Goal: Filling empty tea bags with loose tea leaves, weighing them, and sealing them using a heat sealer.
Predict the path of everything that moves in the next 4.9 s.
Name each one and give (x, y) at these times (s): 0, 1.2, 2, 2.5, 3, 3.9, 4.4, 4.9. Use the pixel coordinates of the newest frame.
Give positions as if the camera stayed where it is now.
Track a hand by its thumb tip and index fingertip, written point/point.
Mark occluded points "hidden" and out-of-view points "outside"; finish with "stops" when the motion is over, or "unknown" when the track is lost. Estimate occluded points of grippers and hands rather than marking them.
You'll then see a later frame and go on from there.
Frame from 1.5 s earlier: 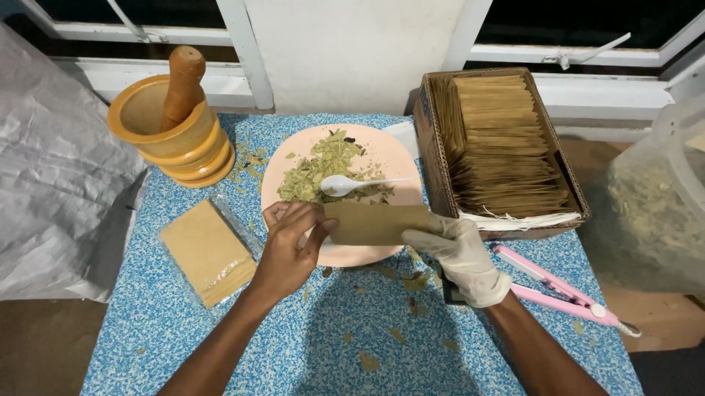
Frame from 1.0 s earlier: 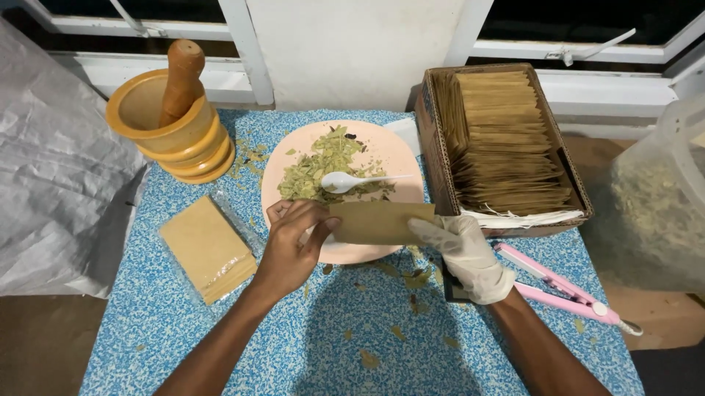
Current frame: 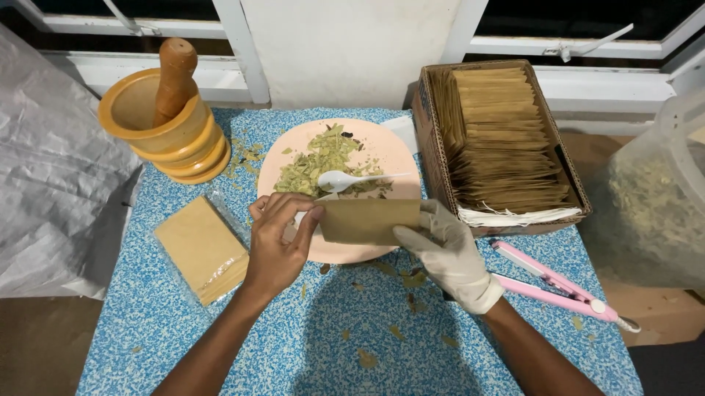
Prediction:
left hand: (316, 208)/(322, 211) (314, 209)/(321, 214) (326, 216)/(331, 219) (318, 213)/(325, 213) (320, 211)/(326, 211) (332, 220)/(334, 222) stops
right hand: (383, 233)/(384, 215) (416, 238)/(407, 225) (420, 241)/(407, 226) (404, 238)/(399, 235) (411, 247)/(410, 242) (418, 257)/(422, 253) (436, 253)/(430, 256) (441, 244)/(441, 253)

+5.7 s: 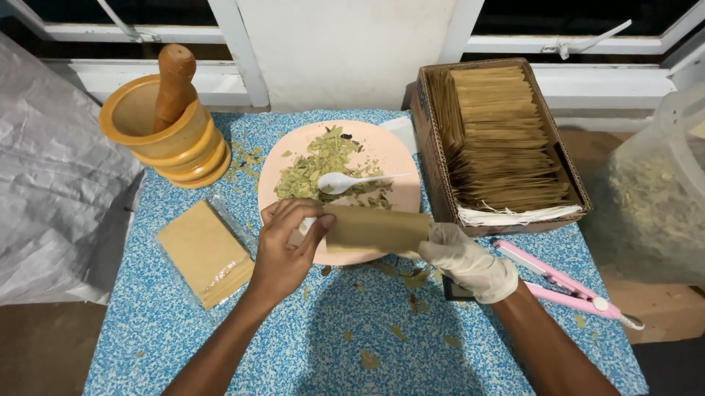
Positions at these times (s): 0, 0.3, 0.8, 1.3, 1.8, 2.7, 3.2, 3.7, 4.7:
brown paper pouch: (377, 229) (377, 228) (384, 215) (384, 213) (371, 237) (361, 256) (357, 259) (348, 254) (346, 253)
white filled tea bag: (310, 224) (310, 224) (310, 224) (310, 224) (310, 224) (310, 224) (310, 224) (310, 224) (391, 193)
left hand: (329, 220)/(331, 219) (328, 215)/(330, 218) (333, 221)/(335, 220) (331, 223)/(335, 225) (322, 215)/(328, 216) (372, 261)/(355, 221) (386, 305)/(368, 223) (377, 287)/(356, 226) (374, 280)/(352, 214)
right hand: (446, 267)/(445, 274) (418, 254)/(407, 260) (424, 255)/(414, 252) (415, 258)/(398, 249) (413, 265)/(390, 250) (396, 264)/(366, 250) (392, 225)/(342, 243) (424, 259)/(374, 239) (390, 210)/(386, 180)

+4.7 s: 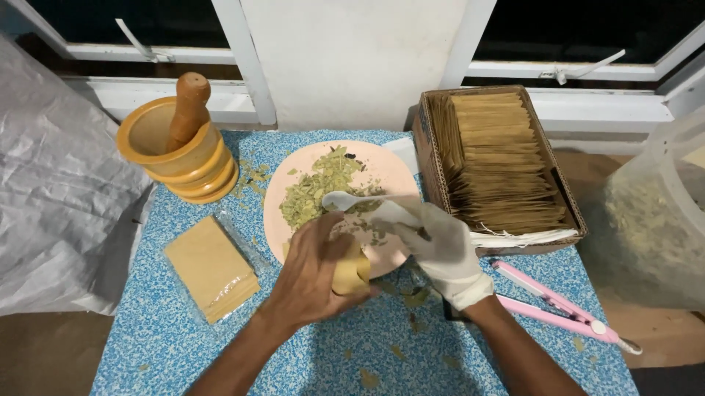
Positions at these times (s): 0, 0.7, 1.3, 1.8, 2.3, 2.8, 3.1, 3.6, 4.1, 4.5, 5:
brown paper pouch: (347, 272) (336, 256) (335, 252) (334, 252) (334, 252) (335, 251) (335, 252) (338, 255) stops
white filled tea bag: (391, 215) (389, 238) (380, 241) (369, 246) (372, 246) (374, 246) (375, 245) (377, 246) (373, 246) (368, 248) (367, 251)
left hand: (374, 299)/(354, 233) (367, 279)/(338, 225) (368, 277)/(335, 221) (366, 276)/(332, 220) (369, 277)/(333, 216) (369, 280)/(334, 216) (369, 281)/(337, 217) (372, 284)/(339, 220) stops
right hand: (390, 230)/(386, 201) (382, 238)/(401, 213) (376, 246)/(388, 218) (364, 248)/(369, 238) (367, 255)/(383, 240) (369, 268)/(379, 250) (374, 266)/(385, 235) (379, 259)/(395, 220) (383, 253)/(392, 239) (377, 257)/(386, 237) (373, 259)/(381, 245)

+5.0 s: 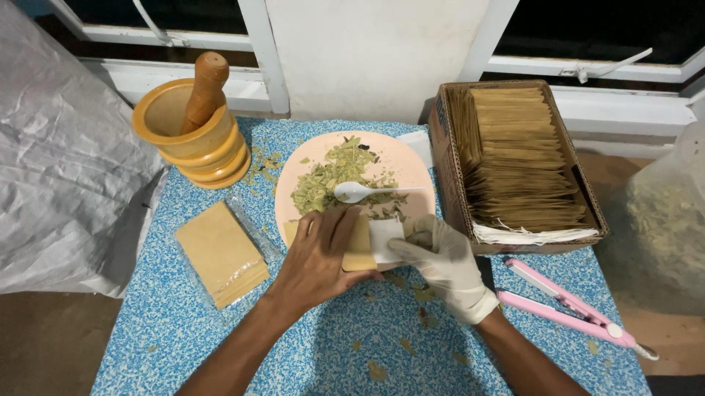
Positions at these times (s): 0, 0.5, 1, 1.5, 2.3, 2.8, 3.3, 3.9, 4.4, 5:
brown paper pouch: (355, 245) (356, 246) (356, 248) (359, 250) (356, 261) (360, 266) (366, 276) (372, 282) (373, 284) (375, 276)
white filled tea bag: (386, 240) (382, 243) (380, 244) (382, 247) (379, 268) hidden hidden hidden hidden hidden
left hand: (385, 277)/(358, 211) (385, 279)/(360, 214) (386, 282)/(361, 215) (388, 283)/(363, 216) (390, 307)/(372, 222) (383, 316)/(376, 228) (386, 321)/(383, 238) (394, 329)/(387, 244) (393, 331)/(388, 247) (396, 329)/(387, 236)
right hand: (387, 250)/(395, 236) (392, 248)/(396, 231) (382, 251)/(390, 228) (376, 255)/(385, 232) (388, 257)/(389, 248) (392, 274)/(375, 261) (412, 288)/(401, 280) (391, 285)/(377, 276) (399, 286)/(389, 280) (403, 288)/(398, 286)

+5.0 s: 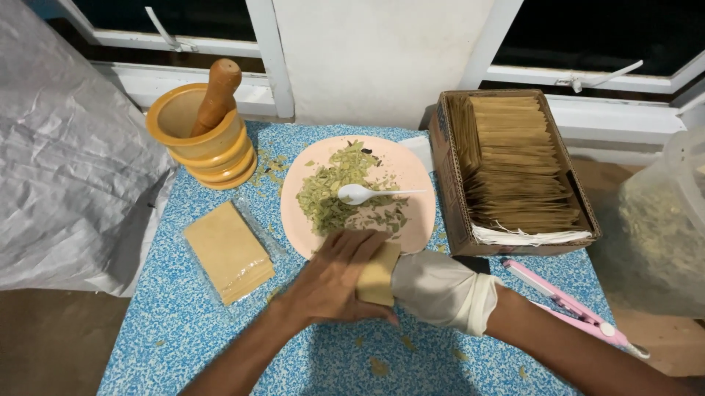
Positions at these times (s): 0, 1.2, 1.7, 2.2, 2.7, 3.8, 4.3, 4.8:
left hand: (396, 327)/(388, 238) (393, 329)/(387, 250) (392, 326)/(385, 246) (389, 321)/(379, 237) (389, 318)/(377, 238) stops
right hand: (401, 289)/(396, 287) (407, 299)/(403, 301) (405, 303)/(402, 301) (428, 281)/(413, 283) (414, 292)/(385, 283) (392, 289)/(399, 309) (401, 299)/(401, 308) (415, 292)/(396, 276)

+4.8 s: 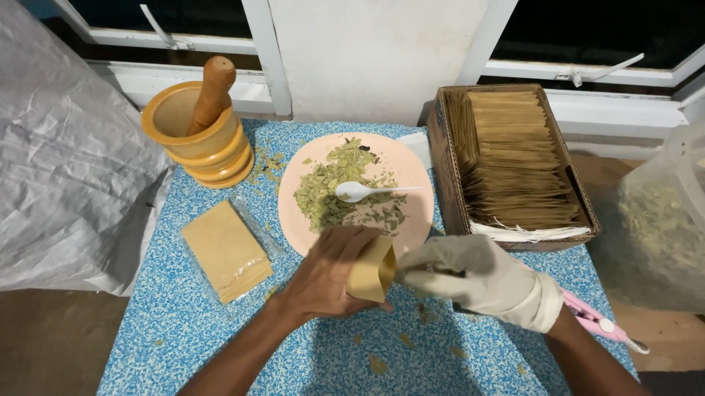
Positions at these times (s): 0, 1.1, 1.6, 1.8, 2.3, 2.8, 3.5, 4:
brown paper pouch: (369, 271) (368, 249) (362, 263) (359, 265) (384, 256) (384, 271) (382, 287) (379, 276)
left hand: (390, 311)/(379, 234) (392, 300)/(369, 206) (355, 242)/(338, 244) (347, 232)/(337, 244) (376, 260)/(359, 249) (378, 257)/(366, 212) (370, 241)/(371, 197) (365, 236)/(376, 210)
right hand: (417, 289)/(397, 273) (359, 251)/(356, 253) (372, 270)/(365, 247) (373, 267)/(361, 253) (398, 243)/(389, 239) (381, 265)/(374, 235) (374, 269)/(367, 255) (365, 256)/(368, 260)

